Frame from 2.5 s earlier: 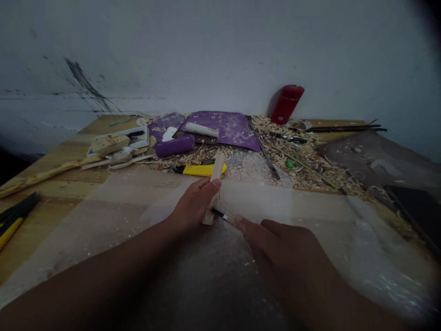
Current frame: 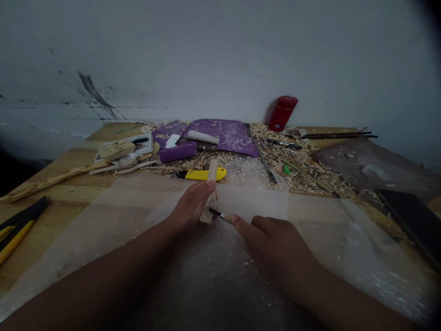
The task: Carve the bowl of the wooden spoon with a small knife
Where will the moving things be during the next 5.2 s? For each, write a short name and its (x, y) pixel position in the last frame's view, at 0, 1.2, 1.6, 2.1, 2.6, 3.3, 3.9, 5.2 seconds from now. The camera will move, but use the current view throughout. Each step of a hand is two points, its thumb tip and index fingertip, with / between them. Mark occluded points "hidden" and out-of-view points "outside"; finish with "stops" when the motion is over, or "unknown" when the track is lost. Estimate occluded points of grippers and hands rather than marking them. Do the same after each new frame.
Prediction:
wooden spoon: (211, 192) (219, 222) (237, 179) (237, 187) (210, 202) (214, 200) (217, 203) (213, 202)
small wooden-handled carving knife: (229, 220) (248, 201) (283, 181) (281, 187) (254, 206) (239, 210) (234, 210) (232, 214)
left hand: (215, 182)/(216, 201) (233, 211)/(225, 231) (199, 171)/(198, 170) (236, 204)/(235, 195) (225, 200)/(221, 211) (228, 204)/(224, 205) (231, 210)/(225, 204) (227, 207)/(222, 205)
right hand: (253, 236)/(233, 220) (250, 210)/(248, 187) (270, 189)/(271, 182) (273, 187)/(264, 196) (255, 221)/(246, 199) (255, 227)/(238, 205) (258, 232)/(235, 210) (247, 236)/(229, 209)

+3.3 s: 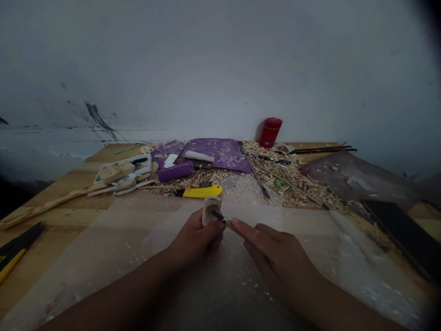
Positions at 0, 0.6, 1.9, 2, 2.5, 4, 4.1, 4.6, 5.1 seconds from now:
small wooden-handled carving knife: (234, 227) (230, 227) (227, 232) (226, 233) (227, 234) (224, 239) (222, 236) (222, 236) (231, 236)
left hand: (224, 222)/(220, 223) (227, 227)/(221, 222) (223, 225)/(218, 223) (224, 223)/(217, 224) (228, 229)/(218, 226) (225, 236)/(217, 233) (226, 235)/(217, 234) (229, 231)/(218, 233) (226, 241)/(219, 229)
right hand: (250, 244)/(233, 222) (253, 249)/(230, 228) (243, 254)/(224, 227) (240, 254)/(221, 226) (241, 250)/(222, 226) (239, 256)/(218, 234) (240, 257)/(219, 233) (239, 259)/(218, 233) (241, 251)/(223, 226)

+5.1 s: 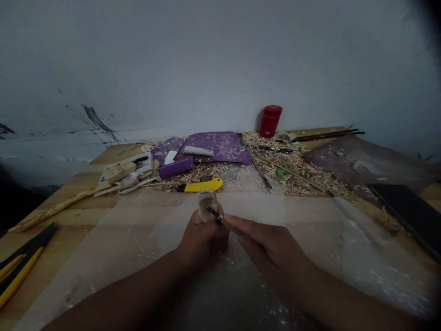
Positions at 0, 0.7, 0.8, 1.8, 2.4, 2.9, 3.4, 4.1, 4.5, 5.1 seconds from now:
small wooden-handled carving knife: (230, 226) (229, 232) (228, 232) (222, 233) (229, 232) (226, 234) (223, 234) (227, 230) (225, 231) (229, 229)
left hand: (227, 231)/(219, 221) (227, 217)/(220, 221) (224, 214)/(220, 220) (221, 213)/(219, 225) (230, 223)/(220, 227) (227, 211)/(220, 225) (223, 211)/(219, 227) (225, 214)/(218, 225) (223, 214)/(217, 223) (227, 220)/(219, 219)
right hand: (241, 240)/(222, 217) (244, 247)/(222, 229) (242, 250)/(220, 231) (233, 248)/(214, 240) (246, 247)/(224, 227) (239, 253)/(219, 233) (230, 249)/(212, 235) (242, 246)/(222, 224) (240, 248)/(219, 226) (247, 244)/(226, 224)

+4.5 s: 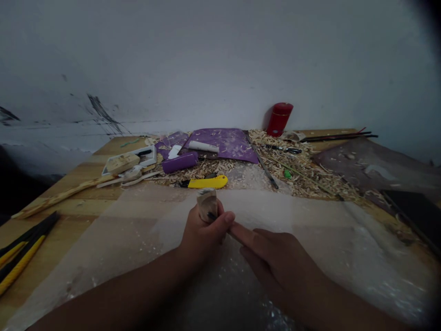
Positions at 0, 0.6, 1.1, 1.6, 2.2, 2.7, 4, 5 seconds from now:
wooden spoon: (207, 211) (210, 210) (214, 204) (213, 206) (212, 207) (201, 198) stops
small wooden-handled carving knife: (231, 231) (235, 229) (239, 222) (239, 223) (239, 223) (241, 221) (242, 220) (241, 211)
left hand: (230, 212)/(222, 222) (234, 219)/(225, 218) (226, 214)/(228, 196) (229, 217)/(225, 199) (229, 217)/(225, 211) (221, 200)/(216, 207) (221, 200)/(217, 205) (219, 200)/(218, 197)
right hand: (246, 249)/(225, 224) (253, 245)/(232, 223) (255, 239)/(236, 215) (254, 240)/(234, 216) (254, 240)/(235, 214) (253, 238)/(236, 215) (252, 231)/(239, 211) (260, 231)/(239, 208)

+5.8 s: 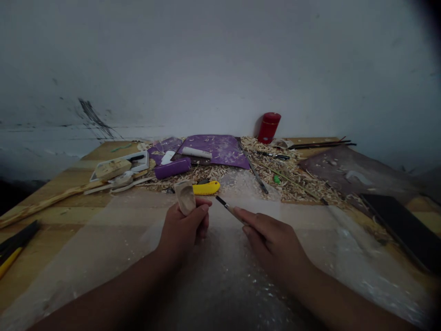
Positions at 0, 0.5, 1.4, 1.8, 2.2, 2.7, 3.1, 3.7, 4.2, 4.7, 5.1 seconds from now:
wooden spoon: (186, 203) (188, 206) (192, 209) (198, 212) (200, 217) (199, 218) (198, 218) (199, 216) (200, 213) (199, 211) (203, 214)
small wooden-handled carving knife: (236, 214) (234, 219) (233, 225) (225, 231) (223, 238) (221, 237) (221, 237) (220, 234) (221, 232) (229, 229) (225, 233)
left hand: (209, 205)/(208, 205) (209, 211)/(210, 202) (213, 213)/(211, 212) (218, 216)/(217, 214) (219, 218)/(219, 220) (220, 216)/(217, 219) (220, 216)/(216, 220) (220, 217)/(216, 220) (222, 218)/(218, 220) (221, 219)/(217, 216) (224, 224)/(219, 219)
right hand: (250, 230)/(234, 211) (248, 234)/(232, 215) (250, 244)/(234, 220) (246, 250)/(223, 230) (246, 258)/(220, 235) (243, 262)/(219, 235) (243, 262)/(219, 235) (242, 259)/(217, 232) (239, 252)/(217, 228) (242, 246)/(224, 222) (247, 250)/(221, 230)

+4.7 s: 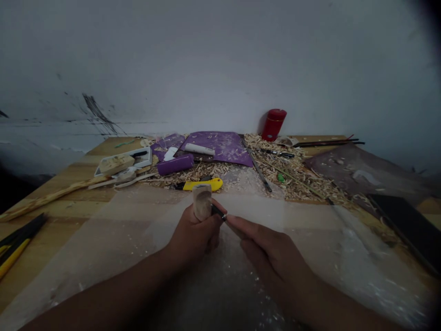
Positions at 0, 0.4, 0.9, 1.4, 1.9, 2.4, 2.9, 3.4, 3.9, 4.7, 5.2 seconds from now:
small wooden-handled carving knife: (232, 226) (228, 230) (227, 233) (225, 233) (225, 233) (227, 228) (232, 230) (230, 231) (226, 227) (225, 223) (224, 224)
right hand: (245, 243)/(227, 219) (250, 248)/(224, 227) (242, 251)/(221, 231) (240, 250)/(219, 227) (238, 249)/(218, 227) (235, 241)/(219, 220) (246, 245)/(225, 223) (251, 249)/(226, 227) (245, 254)/(221, 227) (239, 250)/(219, 224) (242, 246)/(219, 222)

